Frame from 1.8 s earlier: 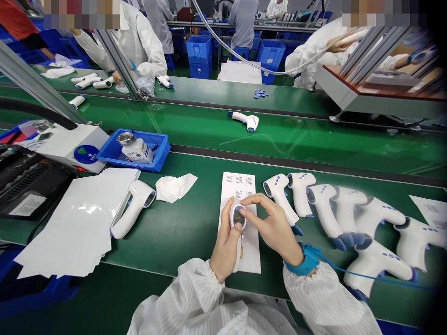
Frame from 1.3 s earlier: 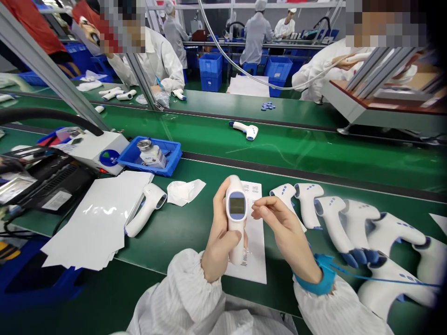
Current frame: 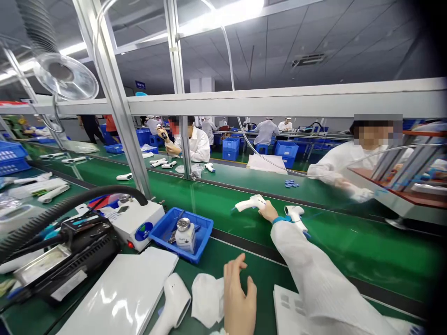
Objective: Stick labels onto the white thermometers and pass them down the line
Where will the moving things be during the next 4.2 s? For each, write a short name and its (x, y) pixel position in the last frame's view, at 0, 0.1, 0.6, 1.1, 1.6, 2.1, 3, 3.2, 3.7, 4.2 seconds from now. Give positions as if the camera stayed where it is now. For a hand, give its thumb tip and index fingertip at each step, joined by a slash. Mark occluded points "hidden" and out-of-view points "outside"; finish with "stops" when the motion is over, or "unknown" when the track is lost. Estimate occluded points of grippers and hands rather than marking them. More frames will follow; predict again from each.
white and blue thermometer: (250, 203) (248, 217) outside outside outside outside outside outside outside outside
left hand: (244, 278)/(245, 257) (239, 273)/(233, 248) outside/(289, 298) outside/(285, 303) outside/(285, 299) outside/(293, 300) outside/(293, 301) outside/(293, 301) outside/(289, 302) outside/(289, 304)
right hand: (254, 206)/(256, 203) (257, 216)/(257, 211) (319, 334)/(310, 310) outside (326, 329)/outside outside (316, 329)/outside (316, 328)/outside (316, 328)/(321, 334) (312, 325)/(311, 324)

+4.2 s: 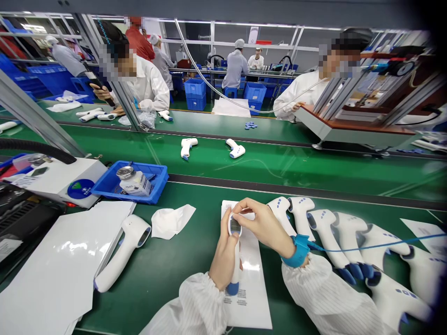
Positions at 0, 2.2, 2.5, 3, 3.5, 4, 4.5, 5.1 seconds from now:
white and blue thermometer: (235, 246) (222, 149) stops
white and blue thermometer: (235, 148) (196, 139) (217, 189) (231, 252) (235, 247) stops
small clear label: hidden hidden hidden hidden (239, 220) (246, 248) (233, 226) (234, 227)
left hand: (235, 229)/(227, 210) (209, 212)/(216, 197) (218, 209)/(208, 180) (236, 236)/(219, 218) (238, 235)/(221, 214) (240, 232)/(225, 212) (241, 236)/(225, 210) (241, 239)/(228, 211)
right hand: (236, 216)/(235, 215) (200, 141)/(202, 138) (219, 190)/(216, 184) (249, 221)/(244, 217) (240, 216)/(237, 219) (248, 249)/(251, 251) (235, 222)/(237, 225) (236, 220)/(236, 223)

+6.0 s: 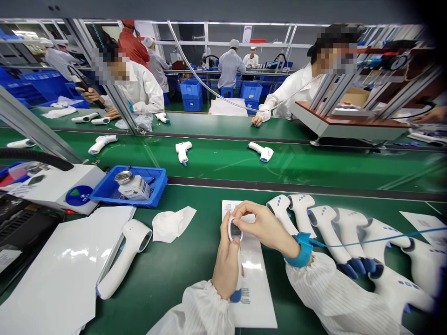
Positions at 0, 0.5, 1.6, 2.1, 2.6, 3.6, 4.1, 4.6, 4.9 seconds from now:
white and blue thermometer: (236, 245) (236, 245) (245, 251) (237, 145) stops
white and blue thermometer: (262, 151) (262, 151) (262, 151) (262, 151) (205, 137) (244, 270) (237, 257) (234, 254) (226, 254)
small clear label: hidden hidden hidden hidden hidden (248, 207) (247, 209) (248, 210) (245, 245)
left hand: (236, 233)/(227, 214) (233, 231)/(228, 213) (249, 244)/(223, 213) (219, 209)/(221, 201) (208, 209)/(213, 199) (240, 229)/(222, 211) (239, 235)/(221, 215) stops
right hand: (238, 221)/(238, 224) (232, 234)/(231, 217) (246, 216)/(237, 218) (244, 166)/(246, 166) (220, 146)/(224, 144) (253, 207)/(251, 204) (248, 206)/(245, 206) (246, 209)/(245, 213) (247, 248)/(251, 251)

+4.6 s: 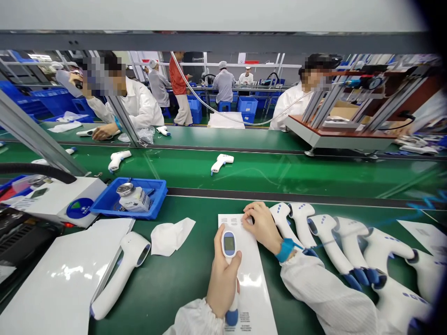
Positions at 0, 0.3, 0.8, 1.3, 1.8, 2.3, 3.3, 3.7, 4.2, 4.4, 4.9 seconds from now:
white and blue thermometer: (230, 261) (229, 261) (219, 259) (149, 280) (96, 293) (95, 293) (113, 278) (121, 283) (139, 271) (148, 263) (150, 262)
white wiping cloth: (170, 236) (170, 236) (170, 236) (174, 235) (150, 204) (146, 206) (112, 275) (162, 240) (114, 278) stops
small clear label: (247, 221) (244, 257) (235, 248) (174, 261) (132, 268) (131, 269) hidden hidden hidden hidden hidden
left hand: (238, 247)/(221, 226) (237, 244)/(222, 224) (232, 243)/(212, 225) (172, 257)/(148, 241) (124, 265)/(99, 256) (123, 265)/(102, 254) (141, 263)/(122, 236) (148, 268)/(126, 237) (167, 259)/(144, 223) (176, 254)/(151, 213) (178, 250)/(157, 215)
right hand: (245, 219)/(244, 224) (247, 259)/(250, 263) (236, 246)/(241, 250) (182, 227)/(187, 225) (121, 185)/(124, 189) (125, 190)/(124, 195) (114, 262)/(107, 267) (174, 205)/(164, 207) (170, 240)/(170, 244) (176, 237)/(175, 234) (173, 246)/(178, 235)

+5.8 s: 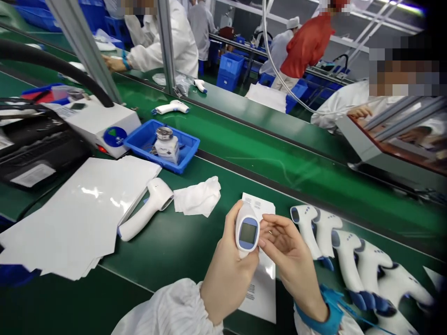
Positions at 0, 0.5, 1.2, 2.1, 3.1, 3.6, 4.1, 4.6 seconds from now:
white and blue thermometer: (247, 240) (268, 237) (261, 237) stops
small clear label: hidden (280, 247) (280, 247) (267, 221) stops
left hand: (258, 241)/(241, 202) (282, 240)/(263, 205) (276, 228)/(261, 201) (272, 230)/(259, 201) (272, 234)/(260, 202) (265, 227)/(259, 202) stops
right hand: (258, 235)/(262, 219) (281, 243)/(272, 245) (284, 242)/(280, 244) (269, 221)/(268, 222) (271, 219)/(270, 221) (273, 219)/(272, 221) (271, 214)/(272, 219) (271, 214)/(271, 218)

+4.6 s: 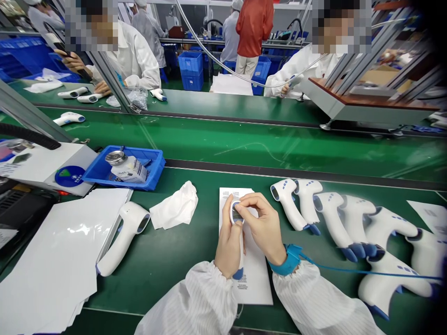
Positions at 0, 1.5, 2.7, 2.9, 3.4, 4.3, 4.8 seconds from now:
white and blue thermometer: (237, 228) (242, 226) (257, 248) (242, 229) (224, 132) (201, 123) (201, 123)
white and blue thermometer: hidden (290, 128) (290, 128) (290, 128) (290, 128) (217, 229) (230, 236)
small clear label: (237, 211) (240, 213) (246, 223) (236, 217) hidden hidden hidden
left hand: (238, 219)/(232, 196) (236, 206)/(238, 197) (248, 246)/(245, 198) (242, 222)/(223, 190) (220, 198)/(222, 193) (231, 214)/(213, 197) (241, 222)/(223, 200)
right hand: (239, 205)/(239, 208) (244, 208)/(247, 216) (248, 207)/(246, 207) (254, 193)/(250, 201) (234, 139)/(239, 136) (241, 198)/(236, 185) (239, 190)/(236, 193)

